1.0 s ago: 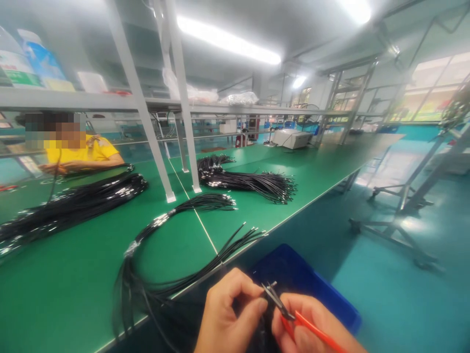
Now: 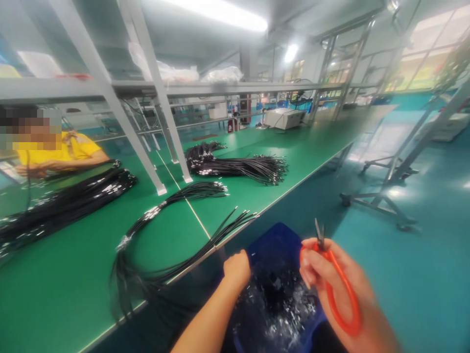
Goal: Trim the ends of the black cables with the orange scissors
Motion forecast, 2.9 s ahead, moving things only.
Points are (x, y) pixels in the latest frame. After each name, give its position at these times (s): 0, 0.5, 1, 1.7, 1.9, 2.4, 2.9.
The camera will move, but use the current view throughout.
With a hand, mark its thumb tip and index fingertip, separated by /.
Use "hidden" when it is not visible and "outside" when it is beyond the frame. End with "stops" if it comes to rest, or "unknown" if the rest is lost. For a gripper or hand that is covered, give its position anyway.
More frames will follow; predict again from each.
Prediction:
orange-handled scissors: (332, 275) (317, 269) (303, 272) (295, 276) (288, 274) (283, 272) (282, 269)
black cable: hidden (212, 246) (242, 221) (265, 273) (261, 269) (257, 269) (254, 261)
left hand: (254, 263)/(250, 256) (206, 242)/(204, 243) (239, 231)/(241, 226) (260, 272)/(259, 284) (262, 269)/(262, 274) (257, 258)/(257, 266) (241, 258)/(249, 253)
right hand: (305, 249)/(306, 243) (295, 251)/(298, 246) (279, 250)/(285, 247) (273, 255)/(282, 251) (270, 260)/(271, 257) (266, 263)/(268, 262) (263, 255)/(265, 250)

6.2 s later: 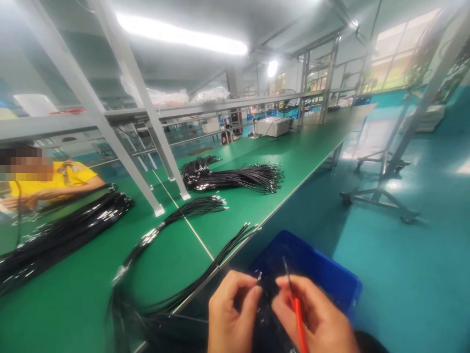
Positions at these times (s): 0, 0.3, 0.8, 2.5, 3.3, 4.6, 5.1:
orange-handled scissors: (297, 308) (282, 293) (299, 292) (319, 294) (300, 284) (295, 291) (296, 289)
black cable: (258, 281) (263, 288) (265, 283) (282, 294) hidden hidden hidden
left hand: (254, 286)/(258, 291) (258, 289)/(264, 299) (256, 287)/(263, 294) (259, 286)/(263, 289) (230, 240)/(225, 234) (274, 283)/(271, 291) (266, 277)/(263, 285)
right hand: (272, 288)/(277, 277) (262, 275)/(267, 267) (277, 282)/(281, 269) (290, 291)/(289, 288) (271, 271)/(280, 267) (273, 280)/(276, 271) (275, 277)/(273, 273)

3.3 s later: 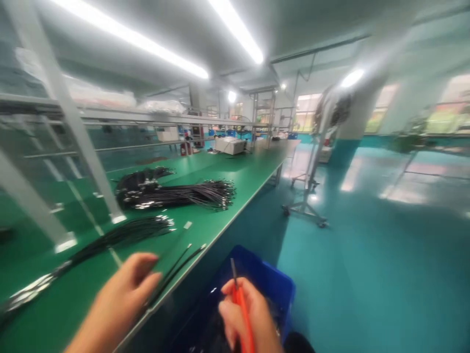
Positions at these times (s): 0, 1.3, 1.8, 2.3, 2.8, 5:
orange-handled scissors: (241, 308) (232, 320) (233, 317) (232, 313) (234, 310) hidden
black cable: hidden (211, 320) (206, 323) (195, 314) (202, 323) (189, 318)
left hand: (169, 274)/(165, 267) (213, 317)/(210, 328) (205, 312)/(201, 324) (190, 322)/(202, 312) (205, 332)/(205, 348) (188, 325)/(192, 323)
right hand: (213, 302)/(224, 294) (212, 314)/(217, 301) (214, 310)/(212, 305) (213, 304)/(212, 299) (208, 307)/(215, 292) unknown

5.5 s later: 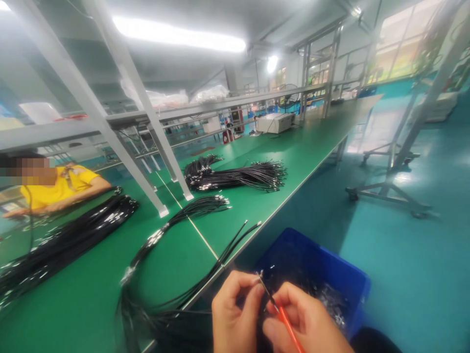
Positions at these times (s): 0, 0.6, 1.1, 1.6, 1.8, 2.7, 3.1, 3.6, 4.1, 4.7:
orange-handled scissors: (282, 315) (303, 297) (295, 292) (301, 296) (304, 297) (291, 312) (289, 308) (324, 282) (323, 279) (308, 279)
black cable: (259, 279) (268, 278) (269, 282) (276, 283) (276, 287) (258, 280) (261, 283) (219, 277) hidden hidden
black cable: (239, 230) (239, 230) (239, 230) (239, 230) (239, 230) (239, 230) (239, 230) (239, 230) (220, 224) (274, 275)
left hand: (258, 283)/(262, 287) (266, 283)/(267, 290) (268, 285)/(270, 296) (273, 284)/(275, 300) (275, 291)/(271, 301) (259, 285)/(256, 290) (260, 289)/(257, 293) (237, 261)/(242, 264) (217, 244)/(216, 242) (274, 280)/(272, 285)
right hand: (261, 326)/(271, 313) (278, 283)/(286, 269) (274, 282)/(284, 268) (277, 275)/(287, 267) (278, 275)/(286, 270) (280, 338)/(271, 331) (275, 323)/(271, 327) (297, 276)/(294, 273) (293, 261)/(296, 260) (278, 263)/(287, 253)

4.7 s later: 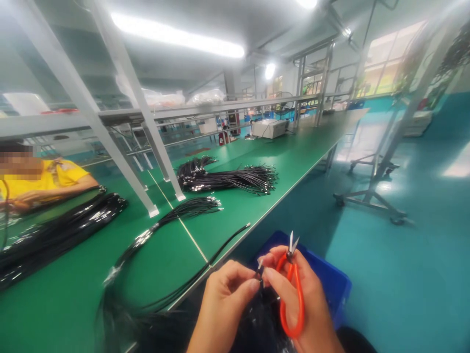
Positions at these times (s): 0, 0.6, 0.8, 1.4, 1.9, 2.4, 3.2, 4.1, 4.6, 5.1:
orange-handled scissors: (291, 278) (287, 283) (286, 288) (280, 288) (276, 285) (277, 283) (271, 299) (261, 305) (256, 308) (263, 313)
black cable: (259, 275) (256, 286) (254, 287) (247, 286) (247, 283) (243, 281) (243, 282) (226, 274) (239, 277) (236, 273)
left hand: (259, 281)/(258, 285) (262, 294)/(250, 299) (262, 290)/(253, 296) (252, 278)/(249, 283) (256, 275)/(249, 282) (238, 277)/(248, 265) (249, 287)/(250, 291) (233, 274)/(233, 278) (241, 279)/(242, 281) (239, 276)/(239, 277)
right hand: (263, 264)/(272, 254) (263, 271)/(267, 266) (261, 277)/(266, 269) (257, 282)/(262, 273) (258, 278)/(263, 269) (257, 277)/(261, 267) (254, 277)/(254, 270) unknown

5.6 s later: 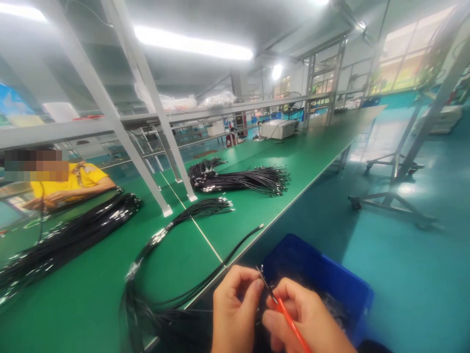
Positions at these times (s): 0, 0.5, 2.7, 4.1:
orange-handled scissors: (283, 312) (306, 308) (298, 312) (291, 312)
left hand: (259, 279)/(262, 283) (261, 280)/(265, 285) (260, 281)/(258, 288) (251, 283)/(250, 292)
right hand: (260, 311)/(269, 306) (278, 309)/(287, 297) (278, 329)/(287, 315) (286, 332)/(273, 325)

